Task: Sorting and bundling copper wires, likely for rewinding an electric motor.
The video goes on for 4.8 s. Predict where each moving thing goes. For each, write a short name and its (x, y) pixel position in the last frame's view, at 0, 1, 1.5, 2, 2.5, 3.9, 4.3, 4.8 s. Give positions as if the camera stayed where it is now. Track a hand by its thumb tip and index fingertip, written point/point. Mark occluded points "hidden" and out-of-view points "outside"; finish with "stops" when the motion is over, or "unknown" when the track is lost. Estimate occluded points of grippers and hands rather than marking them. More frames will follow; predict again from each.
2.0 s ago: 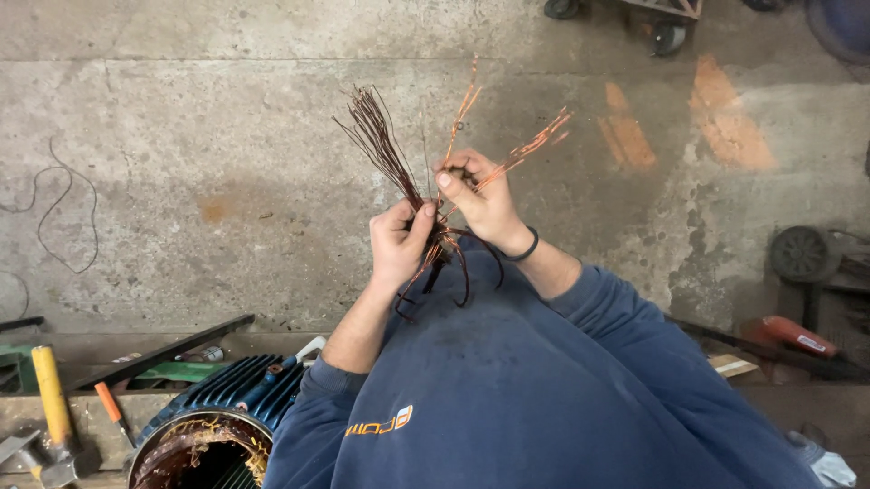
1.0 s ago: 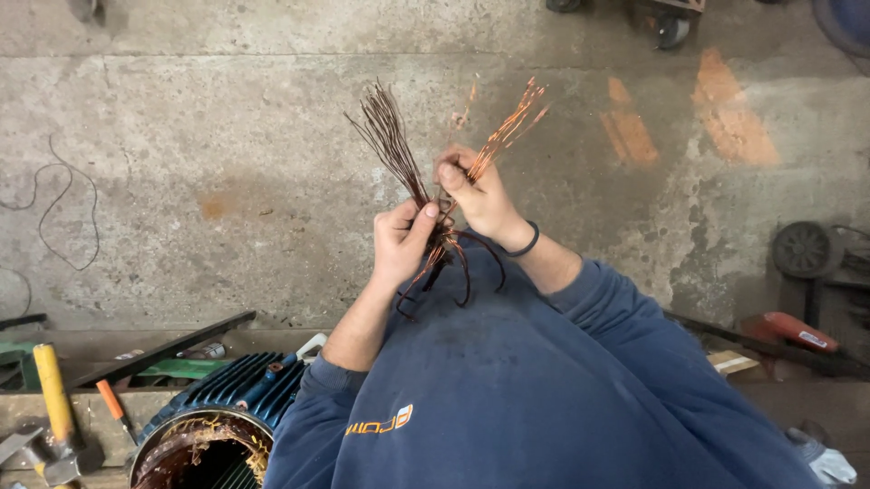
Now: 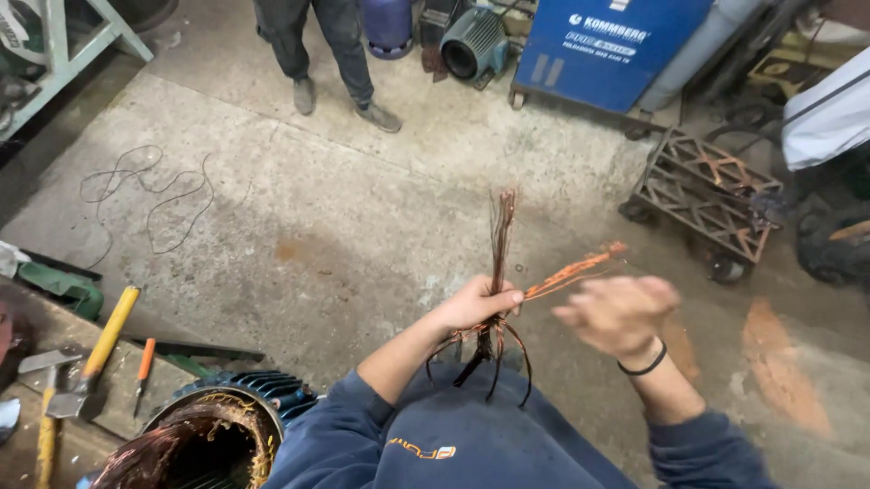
bundle of copper wires: (495, 299) (504, 322) (496, 318) (487, 314) (476, 300) (467, 301) (471, 304) (460, 308)
left hand: (522, 300)/(517, 314) (509, 330)/(522, 324) (512, 329)/(528, 329) (509, 322)/(519, 314) (500, 306)/(505, 298) (490, 300)/(495, 292) (483, 300)/(488, 296) (479, 298)/(485, 301)
right hand: (597, 289)/(628, 278) (543, 345)/(531, 349) (545, 370)/(529, 388) (540, 354)/(537, 348) (544, 348)/(538, 344) (540, 353)/(527, 364) (565, 347)/(549, 361) (560, 339)/(566, 342)

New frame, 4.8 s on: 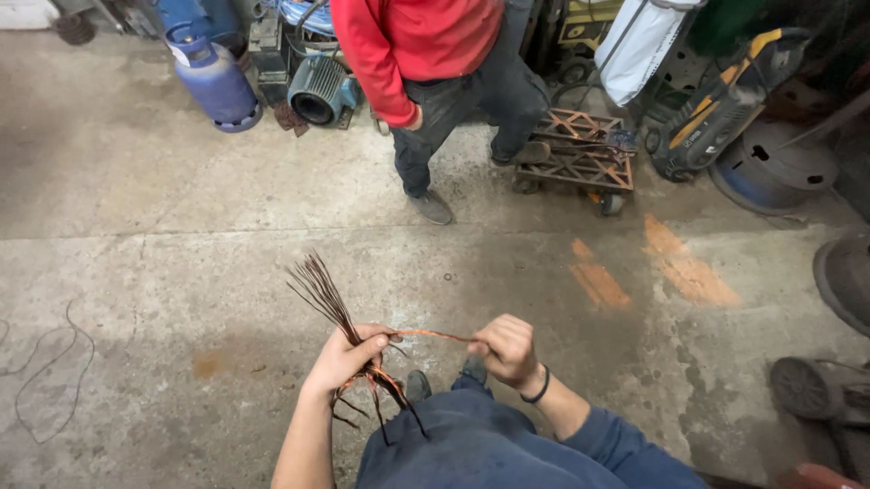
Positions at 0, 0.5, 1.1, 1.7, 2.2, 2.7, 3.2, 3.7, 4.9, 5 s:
bundle of copper wires: (367, 356) (365, 342) (416, 337) stops
left hand: (384, 337)/(393, 336) (373, 314)/(388, 315) (427, 341)/(437, 339) (417, 342)/(428, 333) (417, 343)/(425, 341) (417, 343)/(427, 344) (412, 339)/(424, 344) (423, 345)/(432, 346) (418, 341)/(430, 346) (416, 340)/(427, 349)
right hand: (466, 343)/(474, 343) (443, 400)/(448, 412) (427, 320)/(424, 308) (424, 321)/(429, 323) (425, 327)/(434, 323) (417, 318)/(417, 312) (421, 311)/(426, 295) (418, 311)/(409, 300) (422, 304)/(419, 304) (422, 306)/(422, 305)

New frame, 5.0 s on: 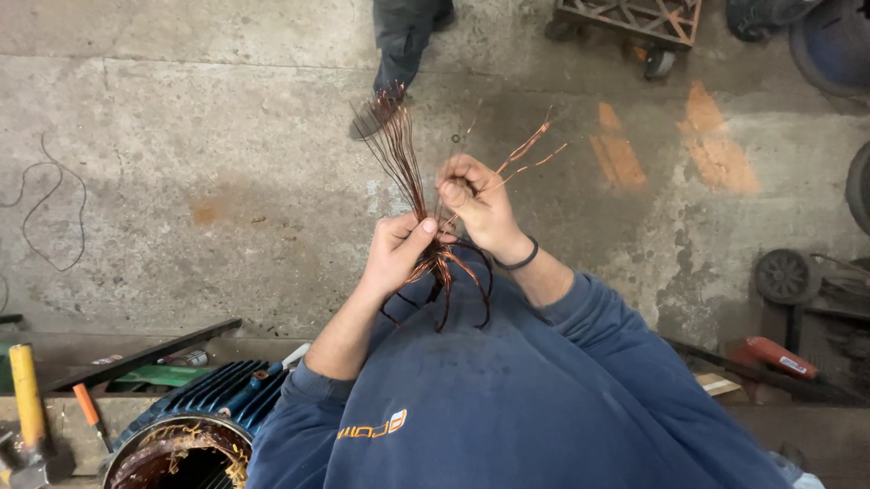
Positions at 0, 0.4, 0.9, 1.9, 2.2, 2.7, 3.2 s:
left hand: (431, 223)/(444, 232) (431, 223)/(443, 231) (438, 227)/(449, 229) (437, 222)/(445, 217) stops
right hand: (443, 186)/(442, 183) (450, 186)/(443, 178) (436, 188)/(434, 185) (453, 180)/(452, 183) (460, 179)/(468, 170) (457, 174)/(456, 165) (460, 172)/(458, 167)

